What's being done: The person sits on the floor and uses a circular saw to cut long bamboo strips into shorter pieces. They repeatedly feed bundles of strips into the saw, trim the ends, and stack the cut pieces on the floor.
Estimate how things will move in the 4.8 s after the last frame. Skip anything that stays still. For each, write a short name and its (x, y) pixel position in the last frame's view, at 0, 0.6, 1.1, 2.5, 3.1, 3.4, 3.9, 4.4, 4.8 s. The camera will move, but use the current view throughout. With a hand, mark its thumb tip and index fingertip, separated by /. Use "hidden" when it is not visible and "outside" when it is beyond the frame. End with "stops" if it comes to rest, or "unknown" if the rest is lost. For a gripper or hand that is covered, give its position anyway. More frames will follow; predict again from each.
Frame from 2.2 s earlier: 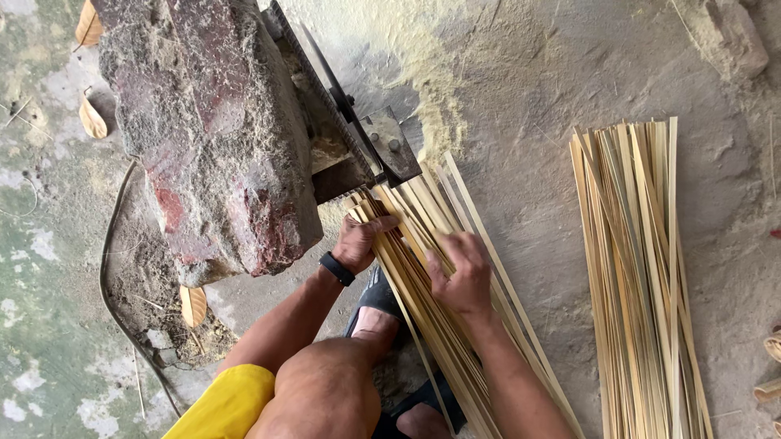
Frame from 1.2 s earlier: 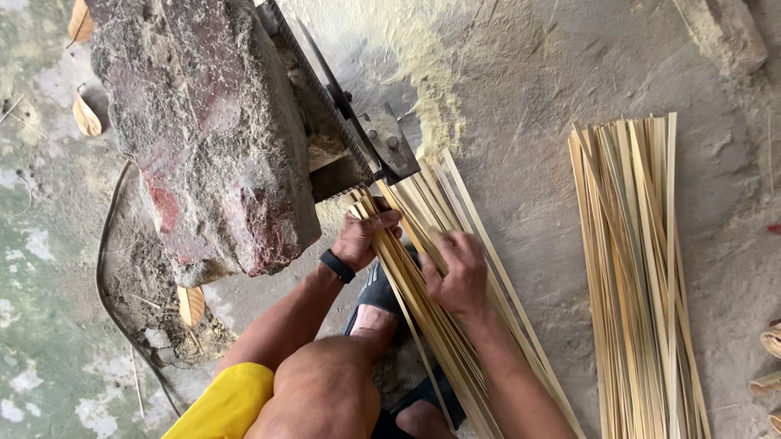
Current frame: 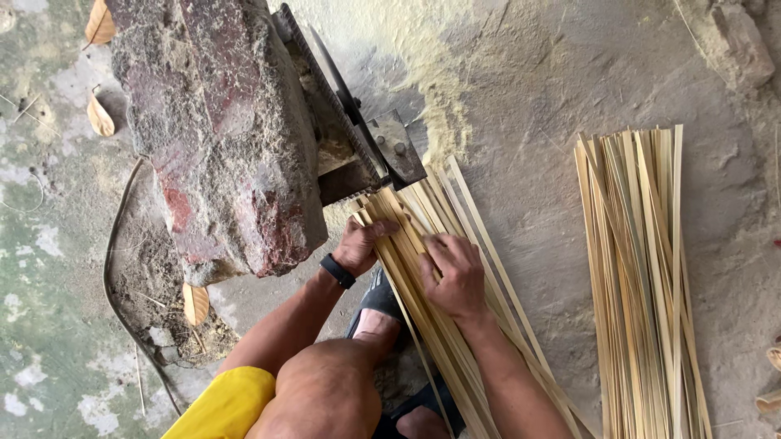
right hand: (423, 255)/(428, 241) (410, 212)/(411, 200) (434, 247)/(437, 234) (413, 216)/(414, 203) (432, 252)/(432, 237) (415, 218)/(417, 205) (438, 248)/(444, 232) (408, 206)/(408, 197) (434, 255)/(440, 235)

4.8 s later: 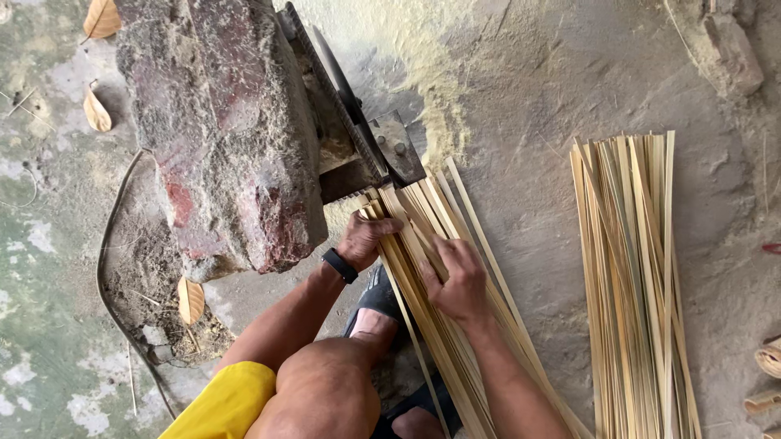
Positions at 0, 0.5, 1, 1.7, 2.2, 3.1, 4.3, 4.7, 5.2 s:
right hand: (431, 255)/(437, 235) (428, 250)/(429, 242) (401, 204)/(403, 192) (421, 228)/(421, 219) (437, 240)/(439, 228) (436, 257)/(442, 238) (432, 255)/(433, 248) (435, 253)/(435, 246) (415, 222)/(414, 214)

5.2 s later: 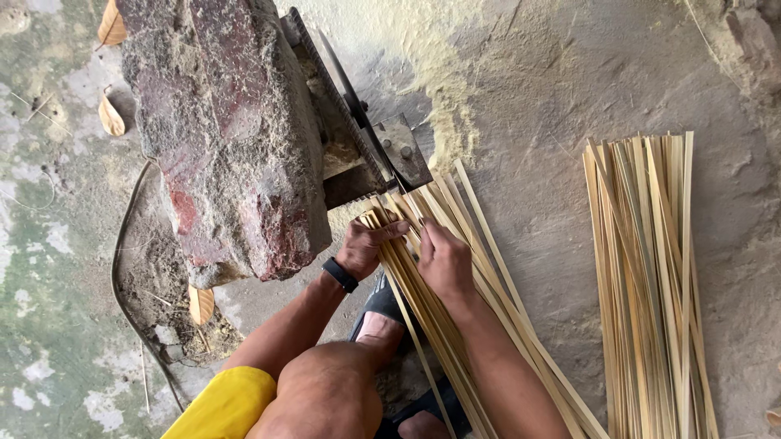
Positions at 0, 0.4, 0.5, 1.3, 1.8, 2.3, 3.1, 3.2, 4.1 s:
right hand: (422, 225)/(422, 217) (431, 233)/(428, 226) (445, 248)/(448, 235) (431, 232)/(432, 218) (436, 260)/(438, 241) (413, 213)/(411, 213) (418, 218)/(418, 207) (415, 215)/(415, 201) (422, 223)/(422, 208)

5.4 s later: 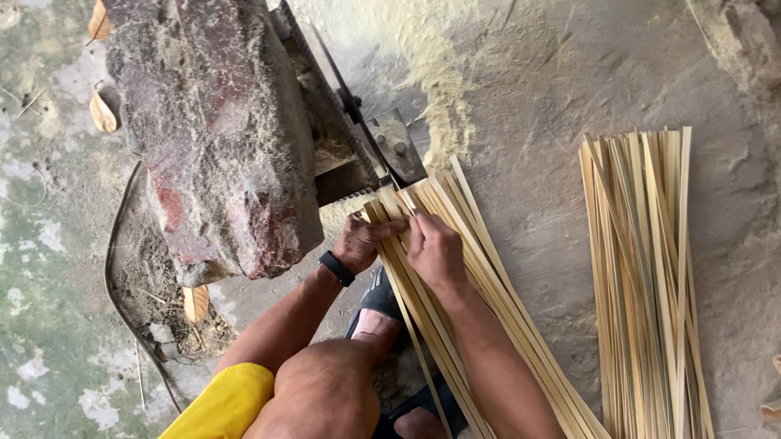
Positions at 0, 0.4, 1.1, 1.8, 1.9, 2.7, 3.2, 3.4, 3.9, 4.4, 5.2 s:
right hand: (412, 216)/(411, 220) (431, 261)/(437, 246) (410, 214)/(409, 219) (424, 236)/(424, 221) (417, 222)/(417, 209) (421, 228)/(419, 215) (436, 247)/(441, 230) (424, 256)/(425, 242) (411, 212)/(409, 197) (426, 241)/(425, 228) (431, 252)/(429, 246)

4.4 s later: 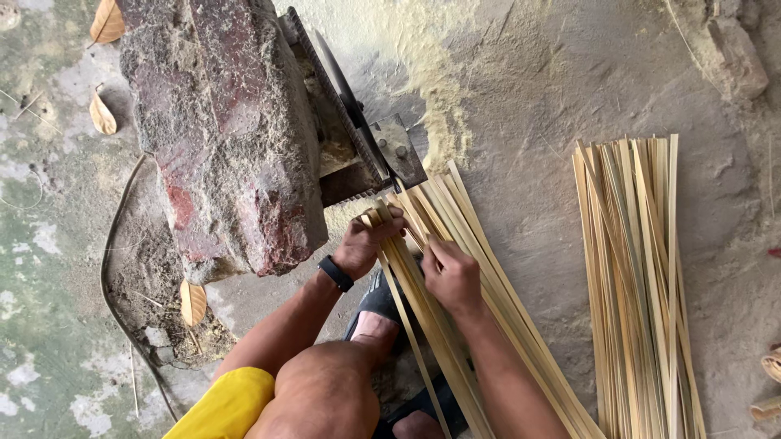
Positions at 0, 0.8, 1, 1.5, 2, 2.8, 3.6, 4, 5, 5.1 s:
right hand: (425, 243)/(424, 231) (430, 254)/(428, 248) (421, 227)/(420, 217) (432, 258)/(440, 239) (408, 214)/(408, 199) (428, 255)/(423, 253) (412, 217)/(412, 207) (431, 245)/(429, 236) (419, 223)/(417, 212) (409, 213)/(409, 201)

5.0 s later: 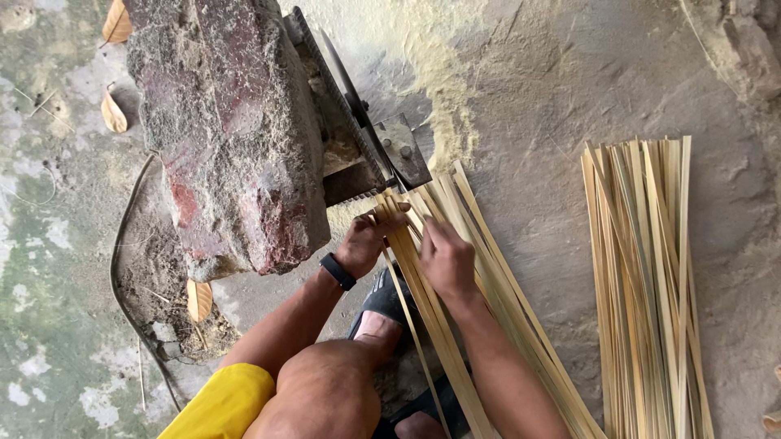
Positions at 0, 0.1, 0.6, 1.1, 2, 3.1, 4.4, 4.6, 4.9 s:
single thin bamboo strip: hidden hidden (416, 335) (411, 327) (413, 328) (414, 333) (472, 319) (465, 314) (491, 332)
left hand: (404, 214)/(411, 203) (406, 217)/(412, 206) (409, 217)/(411, 212) (399, 219)/(410, 207) (384, 209)/(406, 201) (409, 216)/(409, 208) (426, 207)/(436, 204) (420, 202)/(428, 200) (399, 202)/(406, 211)
right hand: (424, 224)/(421, 212) (413, 213)/(414, 202) (436, 260)/(437, 242) (413, 211)/(414, 198) (410, 205)/(409, 201) (439, 247)/(445, 231) (430, 245)/(431, 237) (414, 217)/(412, 209) (436, 251)/(444, 234)

